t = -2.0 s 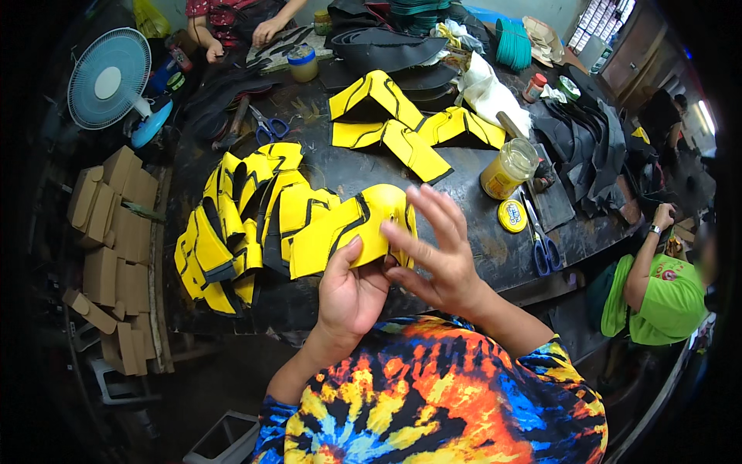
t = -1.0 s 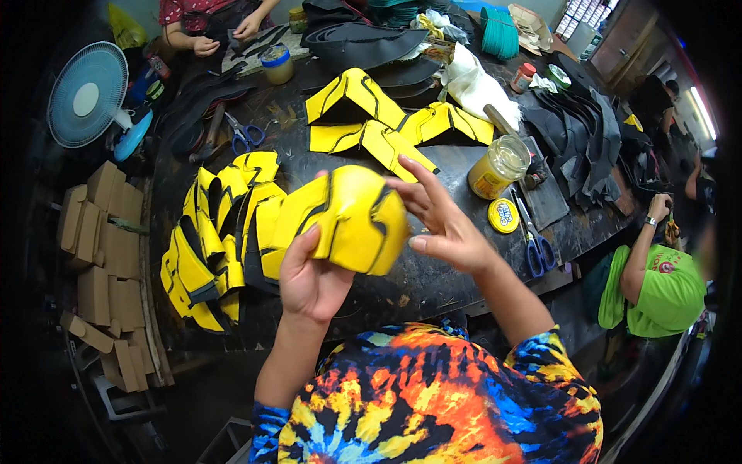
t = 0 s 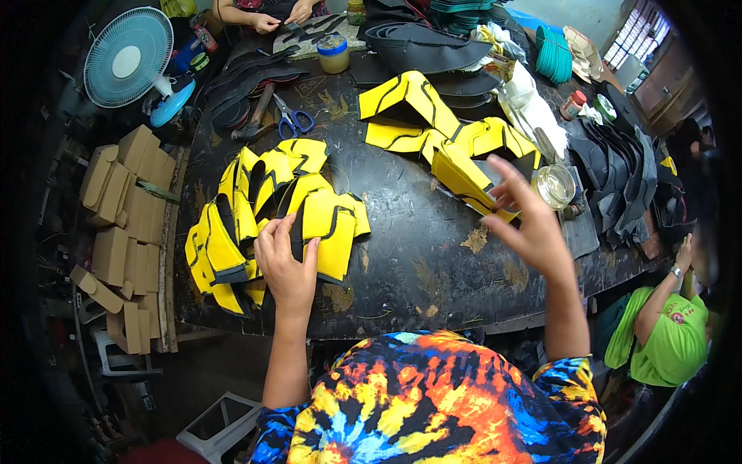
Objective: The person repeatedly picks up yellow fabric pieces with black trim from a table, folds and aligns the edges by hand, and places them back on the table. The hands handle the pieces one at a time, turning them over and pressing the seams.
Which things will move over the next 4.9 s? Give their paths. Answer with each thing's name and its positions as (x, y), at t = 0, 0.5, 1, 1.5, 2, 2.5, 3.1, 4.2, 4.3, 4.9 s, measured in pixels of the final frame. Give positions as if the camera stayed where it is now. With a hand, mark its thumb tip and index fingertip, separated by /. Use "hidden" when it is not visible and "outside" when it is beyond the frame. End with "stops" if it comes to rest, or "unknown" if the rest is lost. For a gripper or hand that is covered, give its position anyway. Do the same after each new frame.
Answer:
yellow fabric piece with black trim: (470, 180) (485, 187) (475, 132) (505, 128) stops
yellow fabric piece with black trim: (328, 230) (336, 228) (330, 232) (397, 228) (430, 232) (404, 227) (400, 235) (399, 250) (399, 251) (405, 227)
left hand: (315, 244)/(292, 220) (324, 252)/(304, 223) (318, 250)/(298, 228) (386, 261)/(364, 215) (390, 234)/(411, 219) (397, 246)/(395, 214) (417, 260)/(413, 231) (424, 276)/(413, 262) (424, 276)/(412, 261) (405, 247)/(403, 213)
right hand: (493, 218)/(501, 158) (526, 213)/(515, 160) (510, 140)/(486, 85) (492, 184)/(504, 123) (539, 202)/(556, 178) (567, 205)/(585, 184) (444, 260)/(442, 234) (439, 295)/(437, 256) (440, 294)/(439, 260) (435, 324)/(432, 301)

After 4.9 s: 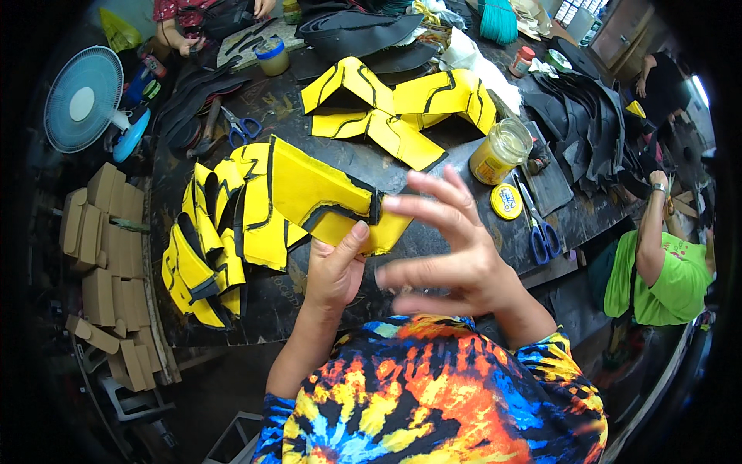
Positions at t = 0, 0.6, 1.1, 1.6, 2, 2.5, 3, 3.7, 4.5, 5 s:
yellow fabric piece with black trim: (342, 206) (341, 206) (339, 206) (331, 205) (317, 215) (338, 210) (345, 206) (307, 196) (325, 201) (359, 188)
left hand: (359, 230)/(352, 196) (359, 229)/(354, 194) (353, 227)/(350, 191) (312, 213)/(318, 180) (298, 221)/(310, 189) (300, 211)/(332, 190) (299, 209)/(330, 186) (309, 216)/(307, 181) (330, 211)/(342, 181) (330, 208)/(355, 181)
right hand: (402, 303)/(391, 279) (398, 224)/(381, 192) (404, 219)/(399, 174) (458, 246)/(432, 175) (396, 257)/(374, 235) (393, 214)/(387, 199) (375, 260)/(368, 206) (529, 143)/(546, 132) (382, 244)/(372, 218) (381, 229)/(383, 171)

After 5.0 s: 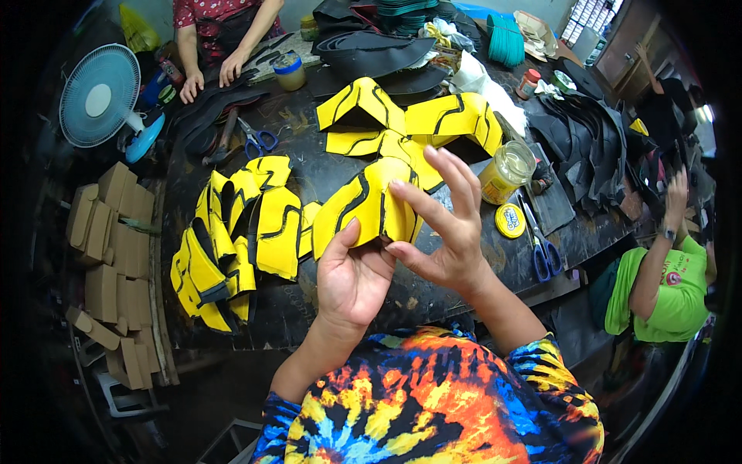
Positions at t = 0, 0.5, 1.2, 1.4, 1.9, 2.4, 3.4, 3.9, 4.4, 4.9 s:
yellow fabric piece with black trim: (371, 203) (371, 212) (374, 149) (380, 152) stops
yellow fabric piece with black trim: (277, 232) (277, 232) (277, 232) (279, 230) (294, 226) (296, 220) (389, 240) (353, 222) (334, 227) (346, 223)
left hand: (344, 221)/(368, 196) (333, 227)/(360, 200) (266, 180)/(230, 156) (291, 244)/(255, 210) (300, 237)/(269, 215) (316, 239)/(275, 198) (366, 238)/(374, 217) (365, 245)/(355, 211) (367, 253)/(360, 227) (341, 232)/(357, 208)
right hand: (392, 243)/(396, 188) (395, 278)/(390, 222) (418, 171)/(433, 124) (423, 170)/(440, 126) (361, 313)/(339, 267) (365, 276)/(359, 218) (503, 182)/(520, 157) (514, 196)/(524, 178) (396, 254)/(380, 224) (392, 242)/(384, 221)

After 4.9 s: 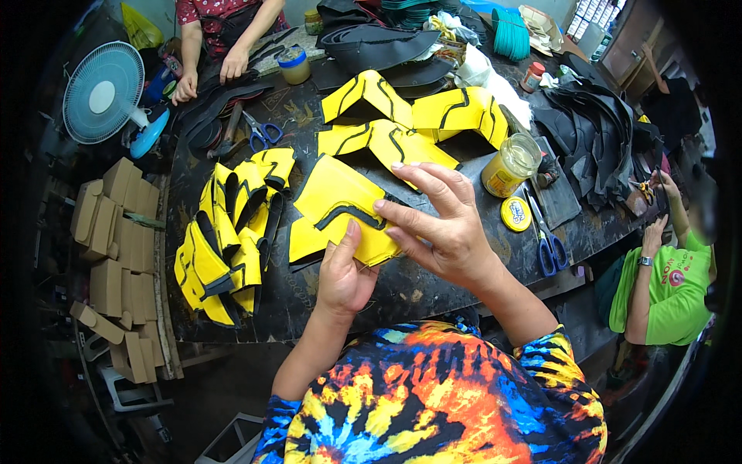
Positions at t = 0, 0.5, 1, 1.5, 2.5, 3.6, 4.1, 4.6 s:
yellow fabric piece with black trim: (350, 213) (344, 220) (359, 216) (375, 214) (326, 212) (380, 202) (386, 202) (363, 206)
left hand: (346, 224)/(362, 199) (302, 204)/(335, 189) (312, 201)/(346, 188) (323, 204)/(353, 185) (326, 215)/(311, 178) (337, 215)/(371, 189) (336, 209)/(370, 184) (343, 210)/(350, 171)
right hand: (396, 234)/(388, 212) (408, 270)/(381, 215) (410, 226)/(399, 204) (406, 225)/(408, 179) (529, 177)/(541, 163) (394, 244)/(394, 193) (418, 279)/(403, 211) (417, 272)/(419, 202)

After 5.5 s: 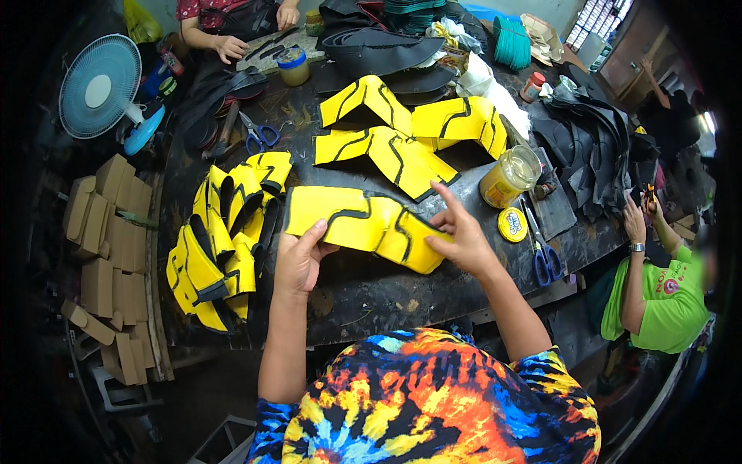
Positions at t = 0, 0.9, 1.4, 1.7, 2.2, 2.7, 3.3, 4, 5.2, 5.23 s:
yellow fabric piece with black trim: (371, 225) (403, 178) (415, 182) stops
yellow fabric piece with black trim: hidden (330, 225) (340, 228) (404, 260) (367, 245) (338, 235) (332, 237) (328, 223) (348, 223) (348, 223)
left hand: (324, 222)/(320, 200) (339, 246)/(304, 191) (346, 257)/(300, 205) (328, 286)/(385, 251) (336, 249)/(346, 224) (354, 259)/(350, 228) (369, 269)/(363, 234) (299, 226)/(319, 199) (299, 223)/(327, 199) (299, 223)/(327, 199)
right hand: (430, 241)/(434, 183) (425, 197)/(434, 153) (377, 255)/(390, 186) (411, 253)/(423, 155) (505, 185)/(520, 165) (494, 226)/(508, 201) (394, 265)/(388, 241) (427, 258)/(423, 160) (406, 232)/(397, 188) (396, 235)/(389, 189)

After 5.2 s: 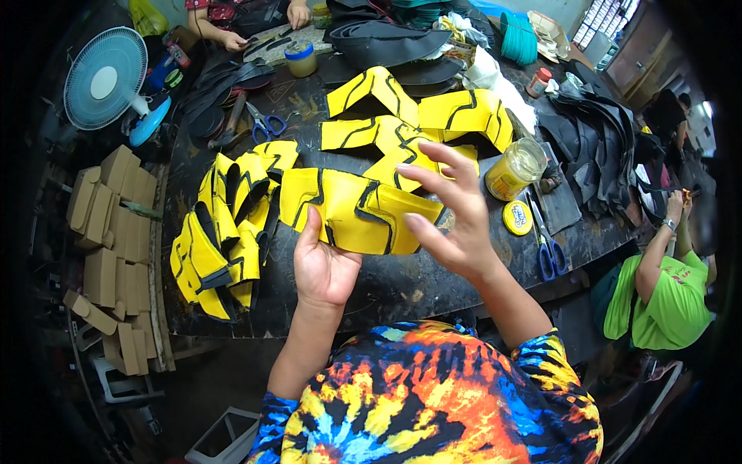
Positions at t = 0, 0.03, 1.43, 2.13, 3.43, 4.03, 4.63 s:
yellow fabric piece with black trim: (354, 210) (354, 210) (333, 210) (339, 211) (369, 198) (334, 203) (353, 197)
left hand: (305, 210)/(333, 187) (305, 210)/(333, 187) (332, 213)/(341, 190) (341, 215)/(360, 189) (328, 209)/(355, 182) (292, 215)/(313, 191) (318, 214)/(345, 187)
right hand: (412, 220)/(404, 174) (402, 222)/(396, 176) (479, 239)/(492, 199) (402, 242)/(398, 214) (420, 244)/(421, 203) (530, 169)/(545, 157) (370, 251)/(354, 193)

